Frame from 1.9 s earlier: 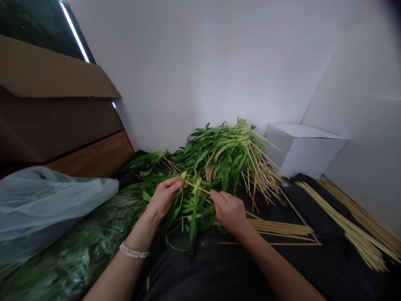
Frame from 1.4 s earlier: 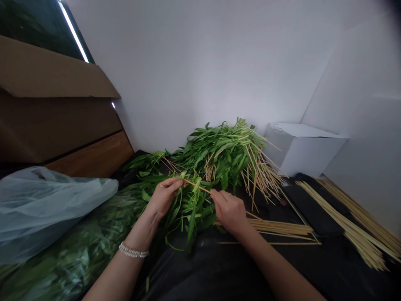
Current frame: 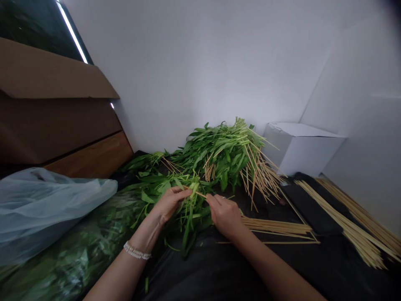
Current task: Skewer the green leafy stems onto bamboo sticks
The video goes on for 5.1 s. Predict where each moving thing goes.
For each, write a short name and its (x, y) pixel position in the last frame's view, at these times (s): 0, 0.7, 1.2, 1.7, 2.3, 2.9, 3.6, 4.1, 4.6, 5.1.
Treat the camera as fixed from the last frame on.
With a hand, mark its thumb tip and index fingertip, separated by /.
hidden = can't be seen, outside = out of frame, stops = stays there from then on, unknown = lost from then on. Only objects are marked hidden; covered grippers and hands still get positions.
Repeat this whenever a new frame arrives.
bamboo skewer with leafy stems: (197, 193) (204, 186) (204, 186) (201, 189) (200, 188) (199, 192) (198, 194) (198, 194) (207, 184) (205, 186)
green leafy stem: hidden hidden (181, 186) (179, 194) (178, 194) (179, 195) (181, 197) (181, 199) hidden hidden
right hand: (211, 201)/(207, 197) (217, 194)/(215, 196) (216, 195)/(214, 196) (214, 197)/(210, 194) (214, 198)/(209, 194) (213, 200)/(209, 198) (211, 202)/(208, 204) (212, 204)/(207, 202) (218, 193)/(216, 199) (217, 195)/(217, 202)

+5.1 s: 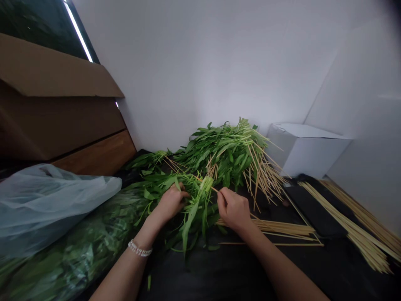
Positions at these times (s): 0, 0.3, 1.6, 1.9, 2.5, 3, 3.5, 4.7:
bamboo skewer with leafy stems: (209, 186) (208, 186) (203, 190) (202, 189) (202, 192) (201, 193) (200, 195) (227, 154)
green leafy stem: (177, 185) (185, 187) (183, 190) (183, 191) (186, 193) (190, 198) hidden hidden
left hand: (187, 203)/(192, 201) (191, 190)/(192, 188) (189, 183)/(188, 180) (188, 183)/(186, 179) (191, 185)/(189, 181) (194, 188)/(193, 187) (201, 198)/(201, 196) (202, 214)/(202, 210)
right hand: (220, 194)/(220, 201) (220, 194)/(220, 201) (215, 197)/(214, 201) (215, 197)/(214, 201) (214, 199)/(213, 202) (213, 200)/(212, 205) (210, 201)/(207, 201) (236, 181)/(231, 180)

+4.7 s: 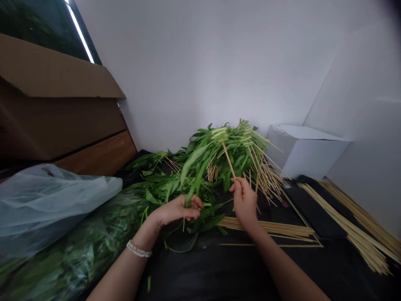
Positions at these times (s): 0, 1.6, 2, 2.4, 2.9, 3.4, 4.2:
bamboo skewer with leafy stems: hidden hidden hidden hidden (232, 205) (219, 204) (205, 197)
small skewer of leafy greens: (157, 159) hidden (163, 153) (160, 158) stops
right hand: (236, 182)/(231, 181) (208, 209)/(201, 200) (215, 205)/(207, 204) (223, 204)/(224, 207) (238, 215)/(234, 213) (230, 206)/(228, 209) (214, 202)/(208, 195)

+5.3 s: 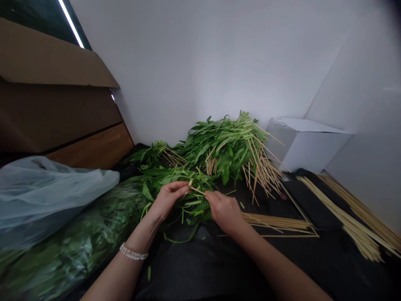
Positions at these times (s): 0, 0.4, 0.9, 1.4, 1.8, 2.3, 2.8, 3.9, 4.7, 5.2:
bamboo skewer with leafy stems: (200, 191) (200, 194) (201, 199) (197, 232) (199, 225) (200, 191) (200, 191) (200, 195) (198, 201) (191, 245)
green leafy stem: (189, 188) (190, 190) (198, 200) (185, 236) (186, 228) (200, 194) (200, 194) (198, 197) (195, 203) hidden
green leafy stem: hidden hidden hidden hidden (192, 202) (183, 184) (185, 185) (187, 189) (192, 202) hidden
left hand: (190, 188)/(190, 184) (191, 191)/(191, 188) (192, 196)/(196, 187) (191, 197)/(194, 197) (194, 204)/(194, 201) (185, 183)/(187, 180) (186, 185)/(188, 181) (190, 190)/(188, 189) (191, 206)/(197, 192) (204, 205)/(205, 205)
right hand: (210, 198)/(205, 195) (208, 200)/(204, 199) (205, 203)/(204, 206) (192, 238)/(198, 239) (193, 229)/(194, 230) (211, 198)/(204, 193) (212, 199)/(204, 191) (210, 204)/(202, 196) (203, 208)/(198, 205) (182, 254)/(179, 247)

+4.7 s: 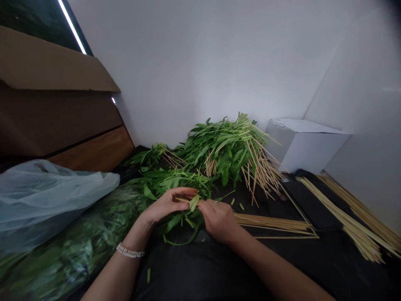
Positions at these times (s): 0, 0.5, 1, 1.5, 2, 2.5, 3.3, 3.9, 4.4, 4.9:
bamboo skewer with leafy stems: (197, 203) (190, 247) (190, 240) (195, 204) (200, 195) stops
pair of green leafy stems: hidden hidden (179, 188) (173, 184) (175, 186) (186, 189) (188, 190) (187, 190) (193, 199) (194, 195)
left hand: (190, 208)/(196, 194) (203, 207)/(204, 207) (190, 199)/(193, 190) (184, 186)/(178, 177) (187, 188)/(185, 177) (186, 190)/(185, 174) (186, 188)/(186, 181) (187, 189)/(186, 183) (193, 196)/(192, 183) (194, 200)/(197, 189)
right hand: (202, 210)/(198, 207) (181, 256)/(178, 248) (184, 246)/(182, 240) (203, 210)/(199, 207) (207, 201)/(204, 202) (208, 201)/(206, 203) (209, 200)/(207, 203) (209, 201)/(206, 203) (207, 204)/(204, 203) (209, 201)/(204, 200)

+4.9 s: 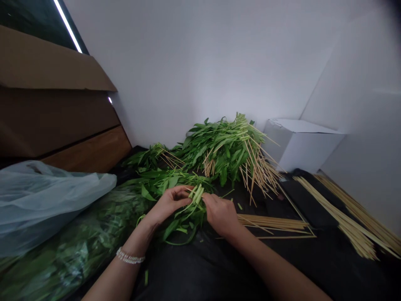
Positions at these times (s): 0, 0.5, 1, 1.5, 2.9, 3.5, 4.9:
bamboo skewer with leafy stems: (199, 196) (209, 188) (199, 195) (199, 195) (197, 199) (190, 227) (199, 194)
left hand: (193, 201)/(195, 189) (186, 195)/(187, 188) (183, 189)/(182, 184) (183, 190)/(183, 185) (187, 200)/(190, 194) (191, 206)/(199, 205) (184, 188)/(183, 184)
right hand: (207, 201)/(203, 200) (214, 195)/(208, 191) (208, 201)/(203, 200) (208, 202)/(204, 199) (206, 204)/(203, 204) (192, 231)/(189, 228) (208, 202)/(203, 198)

